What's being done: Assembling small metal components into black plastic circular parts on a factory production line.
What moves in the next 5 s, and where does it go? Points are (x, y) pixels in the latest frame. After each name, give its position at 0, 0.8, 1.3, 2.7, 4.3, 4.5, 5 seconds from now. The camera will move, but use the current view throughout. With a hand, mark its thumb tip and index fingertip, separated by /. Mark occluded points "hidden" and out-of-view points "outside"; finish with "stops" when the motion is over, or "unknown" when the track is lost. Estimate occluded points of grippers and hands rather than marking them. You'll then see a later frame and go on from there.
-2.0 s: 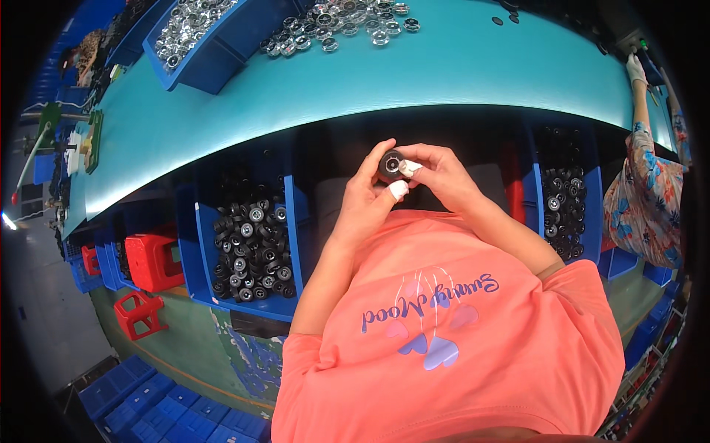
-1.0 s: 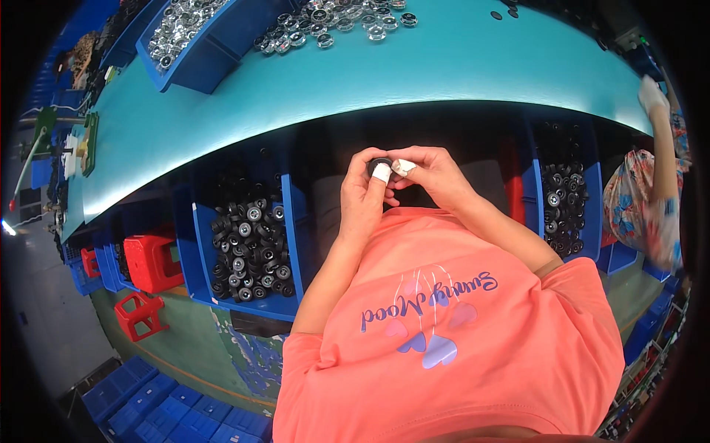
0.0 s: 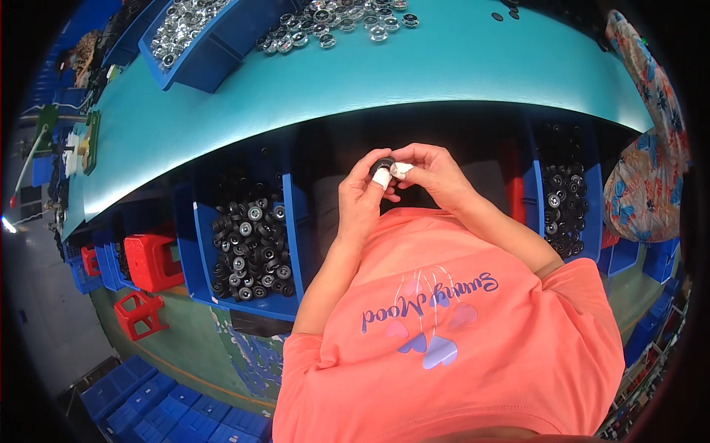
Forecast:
black wheel with metal hub: (383, 168) (257, 228) hidden hidden hidden hidden hidden
chrome wheel hub: (410, 20) (410, 20) (410, 20) (423, 19) (401, 145) (396, 145) (390, 151)
left hand: (386, 174)/(386, 150) (264, 238)/(251, 215) (340, 196)/(340, 173) (355, 147)/(373, 124) (349, 152)/(367, 130) (353, 153)/(369, 130) (381, 156)/(381, 129)
right hand: (397, 167)/(388, 160) (475, 45)/(467, 28) outside (425, 26)/(414, 10) (402, 156)/(395, 134) (398, 157)/(392, 134) (399, 154)/(386, 139)

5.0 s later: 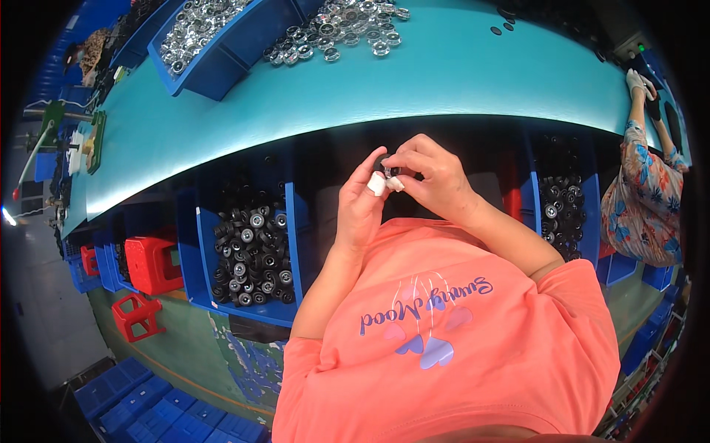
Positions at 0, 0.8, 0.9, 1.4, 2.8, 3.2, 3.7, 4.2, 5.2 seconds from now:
black rubber tire: (382, 165) (377, 173) (377, 171) (380, 172) (389, 165) (379, 165) (232, 250) hidden hidden
chrome wheel hub: (392, 172) (381, 176) (380, 175) (382, 175) (390, 168) (379, 165) (232, 251) hidden hidden
black rubber tire: hidden hidden hidden hidden hidden hidden (511, 12) (436, 27) (368, 166)
chrome wheel hub: (380, 49) (380, 49) (380, 49) (380, 49) (380, 49) (380, 49) (380, 49) (380, 49) (398, 54)
left hand: (383, 177)/(384, 150) (382, 173)/(377, 155) (382, 172)/(378, 154) (379, 171)/(380, 156) (384, 180)/(382, 149) (391, 175)/(378, 147) (238, 256)/(223, 236) (353, 168)/(352, 141) (342, 158)/(366, 144)
right hand: (400, 176)/(389, 161) (392, 184)/(377, 170) (394, 183)/(380, 169) (394, 182)/(383, 161) (387, 169)/(383, 158) (393, 157)/(382, 156) (509, 23)/(512, 13) (448, 50)/(448, 37) (394, 62)/(391, 48)

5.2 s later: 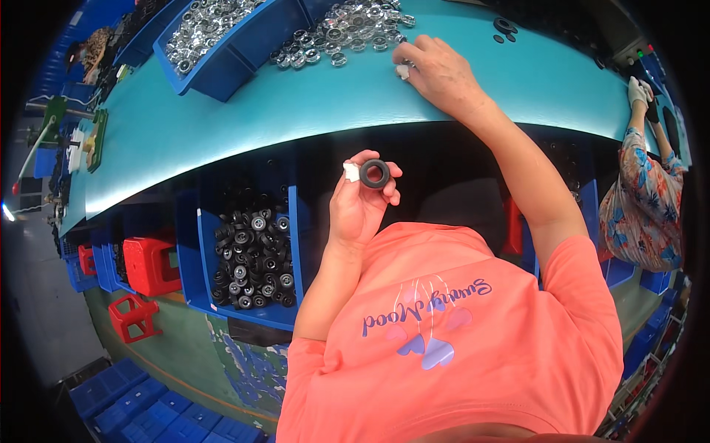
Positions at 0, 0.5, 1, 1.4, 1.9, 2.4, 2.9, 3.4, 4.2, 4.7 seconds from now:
chrome wheel hub: (405, 64) (409, 134) (405, 155) (403, 162) (396, 166) (389, 167) (389, 169) (387, 176) (379, 171) (379, 173)
left hand: (349, 166)/(373, 153) (340, 164)/(364, 151) (341, 164)/(364, 159) (340, 163)/(364, 159) (349, 167)/(359, 159) (356, 166)/(369, 157) (353, 166)/(370, 159) (366, 166)/(379, 156) (382, 173)/(379, 156) (380, 168)/(378, 155)
right hand: (401, 72)/(399, 58) (410, 144)/(403, 123) (406, 164)/(400, 146) (401, 172)/(401, 153) (395, 179)/(399, 158) (394, 174)/(397, 160) (395, 171)/(388, 161) (395, 173)/(391, 165) (393, 167)/(381, 158) (394, 174)/(385, 160)

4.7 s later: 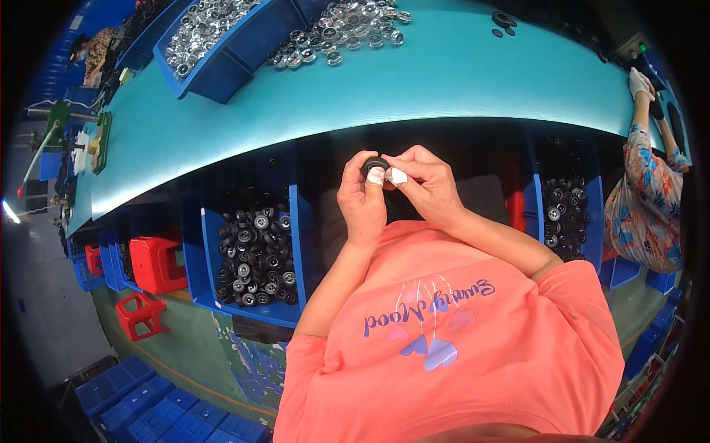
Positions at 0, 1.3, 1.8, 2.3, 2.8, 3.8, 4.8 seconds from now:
black rubber tire: (375, 168) (390, 168) (379, 164) (243, 251) hidden hidden hidden
chrome wheel hub: (378, 173) (391, 168) (379, 164) (243, 251) hidden hidden hidden
black rubber tire: (501, 19) (501, 19) (501, 19) (501, 19) (425, 75) (379, 163) (386, 165)
chrome wheel hub: (396, 38) (396, 38) (396, 38) (396, 38) (396, 38) (402, 72) (416, 158)
left hand: (379, 167)/(377, 154) (386, 180)/(387, 150) (393, 173)/(376, 145) (249, 256)/(236, 234) (365, 164)/(371, 136) (355, 165)/(372, 138) (363, 164)/(382, 141)
right hand: (393, 173)/(383, 159) (391, 167)/(386, 162) (401, 155)/(383, 152) (501, 49)/(498, 33) (437, 86)/(428, 58) (404, 80)/(396, 62) (415, 171)/(413, 147)

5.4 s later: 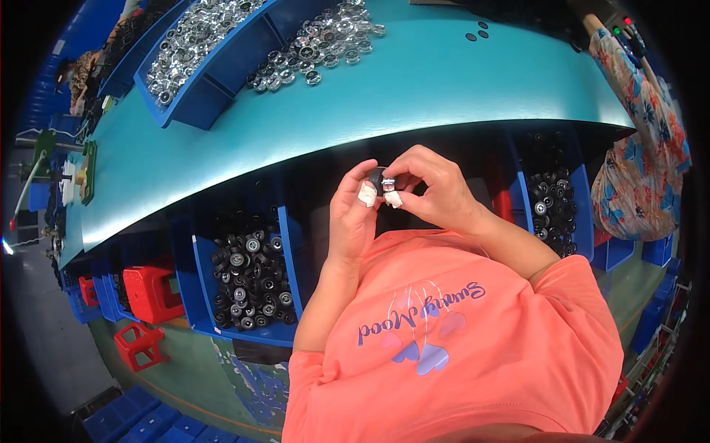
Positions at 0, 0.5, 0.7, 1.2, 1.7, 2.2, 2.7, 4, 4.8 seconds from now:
black rubber tire: (377, 179) (380, 190) (381, 190) (384, 190) (385, 189) (382, 188) (379, 188) (371, 185) (309, 210)
chrome wheel hub: (388, 184) (382, 191) (383, 191) (384, 190) (385, 189) (383, 190) (382, 191) (372, 187) (309, 211)
left hand: (369, 185)/(373, 161) (400, 202)/(377, 177) (403, 202)/(378, 178) (409, 204)/(381, 176) (401, 196)/(383, 174) (400, 192)/(400, 177) (384, 189)/(384, 171) (380, 190)/(373, 164) (326, 222)/(304, 197)
right hand: (394, 192)/(390, 174) (392, 196)/(381, 161) (393, 196)/(381, 161) (397, 197)/(380, 169) (400, 198)/(385, 170) (405, 195)/(396, 179) (395, 189)/(388, 184) (389, 186)/(380, 181) (412, 174)/(399, 176)

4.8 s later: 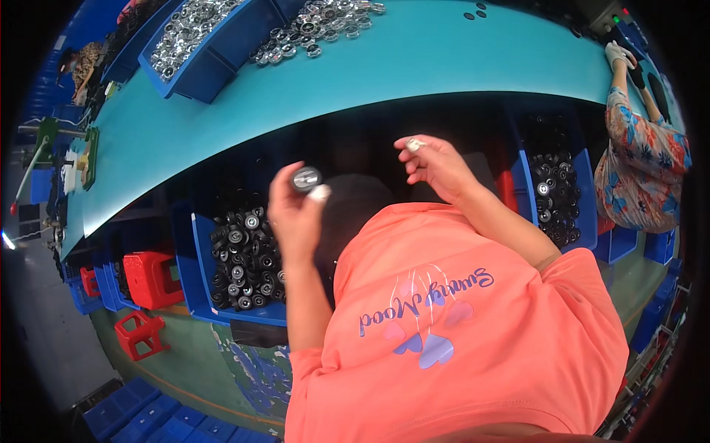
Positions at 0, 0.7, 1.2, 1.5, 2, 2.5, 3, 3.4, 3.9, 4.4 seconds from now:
black rubber tire: hidden hidden hidden hidden outside outside (375, 17) (378, 16) (363, 9) (339, 12)
left hand: (324, 191)/(302, 165) (293, 216)/(284, 200) (307, 203)/(303, 186) (318, 195)/(315, 178) (334, 138)/(334, 123) (381, 20)/(385, 14) (352, 3)/(376, 1) (355, 2)/outside (335, 3)/outside (321, 16)/(339, 0)
right hand: (411, 144)/(398, 146) (482, 137)/(472, 130) (508, 122)/(501, 111) (494, 29)/(487, 12) outside outside outside outside outside outside

